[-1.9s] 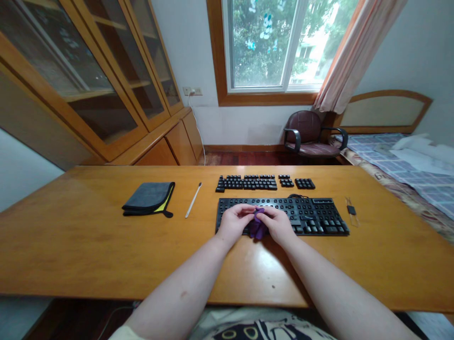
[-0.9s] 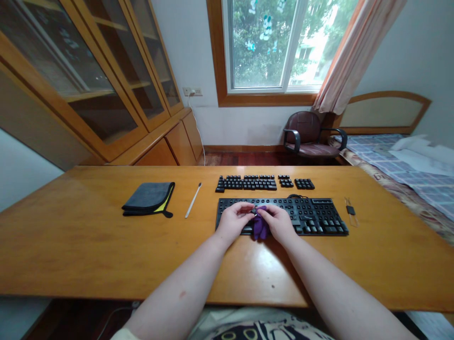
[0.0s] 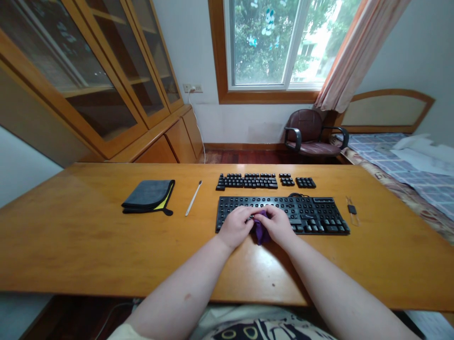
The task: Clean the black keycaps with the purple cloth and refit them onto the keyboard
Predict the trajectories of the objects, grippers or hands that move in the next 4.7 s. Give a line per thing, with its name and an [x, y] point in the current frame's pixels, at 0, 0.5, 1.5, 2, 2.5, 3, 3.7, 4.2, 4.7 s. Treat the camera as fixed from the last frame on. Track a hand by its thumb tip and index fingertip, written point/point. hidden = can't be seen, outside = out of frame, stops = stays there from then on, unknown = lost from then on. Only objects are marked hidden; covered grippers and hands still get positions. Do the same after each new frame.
small black keycap: [252, 217] [252, 214] [253, 209] [238, 206] [235, 213] [234, 216] hidden hidden hidden
left hand: [252, 220]/[264, 210] [255, 217]/[259, 208] [251, 212]/[257, 204] [240, 209]/[245, 200] [231, 220]/[238, 212] [231, 222]/[238, 215] [232, 221]/[228, 198] [215, 188]/[217, 182] [219, 194]/[220, 191]

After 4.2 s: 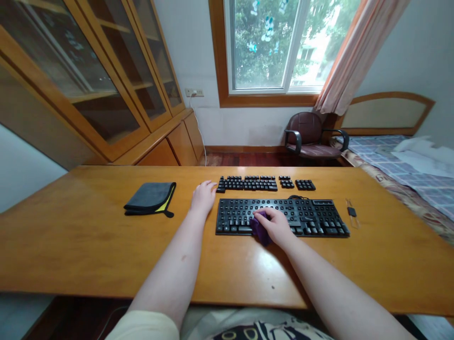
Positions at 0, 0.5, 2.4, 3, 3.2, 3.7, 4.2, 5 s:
purple cloth: [260, 230] [259, 229] hidden [265, 221] [264, 224] [265, 217] [265, 213] [266, 221]
long black keycap: [221, 191] [220, 194] [253, 212] [257, 214] [258, 212] [255, 205] [256, 215] [257, 212]
left hand: [216, 190]/[217, 185] [219, 196]/[220, 193] [256, 217]/[254, 210] [258, 219]/[255, 210] [258, 218]/[255, 210] [251, 211]/[247, 203] [254, 219]/[258, 214] [255, 216]/[260, 209]

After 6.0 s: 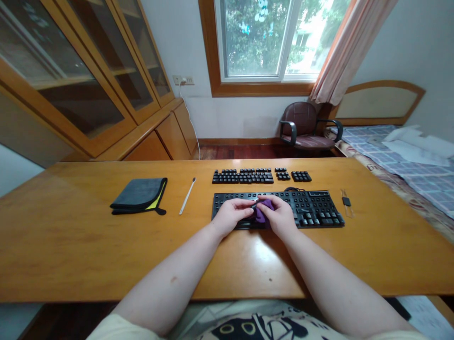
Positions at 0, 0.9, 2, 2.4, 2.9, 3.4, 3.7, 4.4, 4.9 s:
long black keycap: [255, 205] [250, 205] [245, 200] [221, 205] [219, 215] [219, 215] [219, 216] [219, 217] hidden
left hand: [255, 212]/[255, 202] [251, 210]/[248, 192] [240, 204]/[241, 199] [218, 208]/[225, 202] [214, 218]/[219, 214] [213, 218]/[219, 214] [213, 218]/[219, 216] [215, 218]/[219, 218] [219, 217]/[217, 191]
right hand: [258, 204]/[258, 198] [260, 202]/[258, 200] [264, 197]/[264, 195] [263, 197]/[263, 196] stops

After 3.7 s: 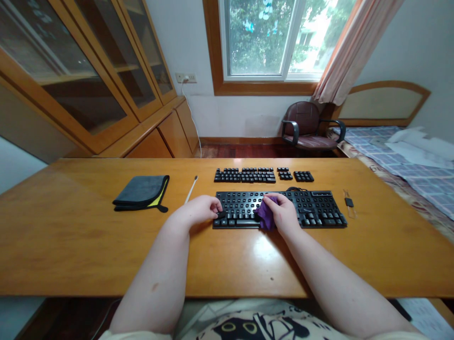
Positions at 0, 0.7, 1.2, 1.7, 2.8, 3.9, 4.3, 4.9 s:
purple cloth: [265, 213] [265, 213] [264, 213] [264, 213] [263, 214] [259, 214] [252, 217] [251, 220]
medium-width black keycap: [217, 180] [217, 180] [217, 180] [217, 180] [216, 181] [253, 205] stops
left hand: [214, 217]/[221, 214] [217, 217]/[221, 216] [220, 216]/[218, 189] [220, 216]/[220, 187] [216, 188]/[219, 181] [251, 208]/[250, 202] stops
right hand: [265, 197]/[264, 197] [264, 198]/[263, 197] [263, 198]/[263, 197] [262, 198]/[262, 197] [263, 198]/[262, 197] [265, 200]/[261, 201] [255, 212]/[252, 199] [253, 214]/[251, 200]

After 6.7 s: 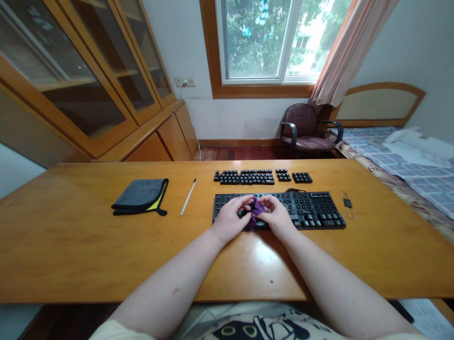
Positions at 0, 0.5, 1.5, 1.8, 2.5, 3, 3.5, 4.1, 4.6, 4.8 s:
purple cloth: [255, 212] [261, 217] [255, 217] [254, 223] [260, 217] [260, 208] [259, 217] stops
left hand: [249, 214]/[254, 197] [253, 217]/[259, 203] [248, 217]/[258, 204] [251, 219]/[262, 207] [252, 215]/[257, 204] [251, 207]/[250, 197] [252, 213]/[253, 201] [253, 215]/[257, 199] [249, 206]/[249, 197] [252, 212]/[253, 198]
right hand: [254, 215]/[258, 203] [257, 208]/[256, 210] [250, 218]/[252, 205] [252, 214]/[257, 211] [259, 205]/[260, 209] [270, 195]/[259, 197] [255, 208]/[257, 205] [262, 200]/[256, 205] [263, 198]/[256, 203] [260, 203]/[255, 204]

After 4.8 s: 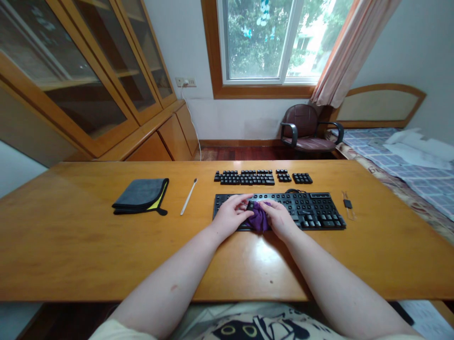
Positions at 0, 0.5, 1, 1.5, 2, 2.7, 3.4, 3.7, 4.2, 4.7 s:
medium-width black keycap: [250, 205] [249, 211] [231, 195] [218, 202] [218, 208] [218, 211] stops
left hand: [252, 212]/[253, 198] [256, 220]/[252, 207] [232, 198]/[232, 194] [217, 205]/[219, 201] [218, 208]/[219, 206] [218, 212]/[220, 210] [217, 215]/[218, 212] [220, 213]/[219, 212] [218, 213]/[220, 194] [219, 194]/[218, 189]
right hand: [260, 203]/[255, 204] [253, 211]/[252, 212] [256, 205]/[254, 207] stops

